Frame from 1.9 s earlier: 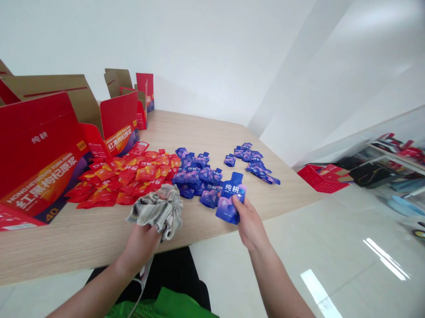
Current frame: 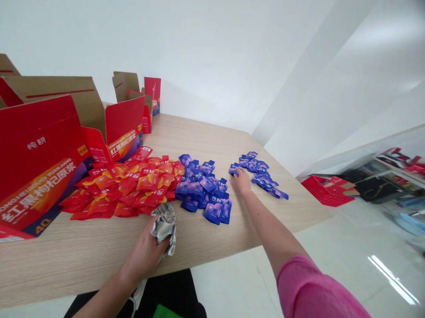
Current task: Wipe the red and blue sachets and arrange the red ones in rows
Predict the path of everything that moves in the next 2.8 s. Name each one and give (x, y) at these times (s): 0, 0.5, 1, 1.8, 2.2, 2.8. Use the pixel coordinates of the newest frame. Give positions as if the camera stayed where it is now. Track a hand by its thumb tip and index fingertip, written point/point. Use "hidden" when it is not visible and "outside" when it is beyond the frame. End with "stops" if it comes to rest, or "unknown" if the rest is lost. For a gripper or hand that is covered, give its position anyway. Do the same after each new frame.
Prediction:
grey striped cloth: (165, 225) (165, 226) (204, 262) (188, 264) (217, 254) (211, 258)
blue sachet: (234, 169) (233, 178) (206, 231) (227, 248) (228, 232) (227, 231)
left hand: (168, 233)/(172, 222) (170, 232)/(173, 223) (217, 249)/(217, 247) (197, 261)/(202, 245) (218, 270)/(230, 267) (202, 275)/(214, 276)
right hand: (236, 175)/(235, 169) (243, 190)/(238, 182) (219, 246)/(205, 226) (236, 223)/(223, 219) (234, 217)/(221, 216) (243, 214)/(228, 209)

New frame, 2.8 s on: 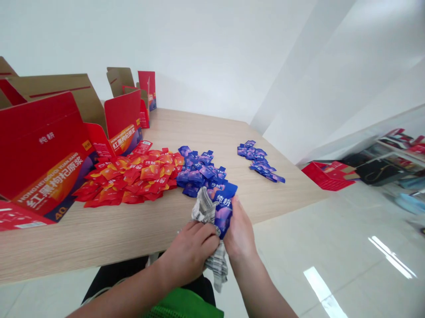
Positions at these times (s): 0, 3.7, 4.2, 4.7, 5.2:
grey striped cloth: (210, 231) hidden hidden (216, 226) (165, 215)
blue sachet: hidden (229, 214) (214, 208) (209, 180) (206, 164)
right hand: (237, 193)/(224, 190) (251, 209)/(240, 226) (228, 211)/(222, 200) unknown

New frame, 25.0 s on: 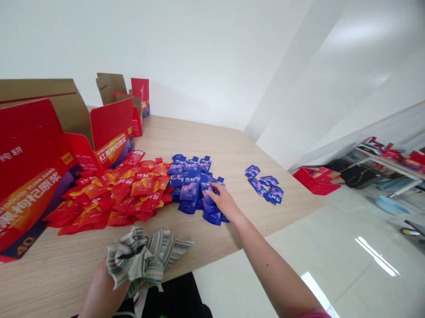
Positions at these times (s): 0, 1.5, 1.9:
blue sachet: hidden (214, 253) (223, 258)
right hand: (207, 190)/(209, 183) (224, 243)/(210, 245) (239, 236)/(221, 222)

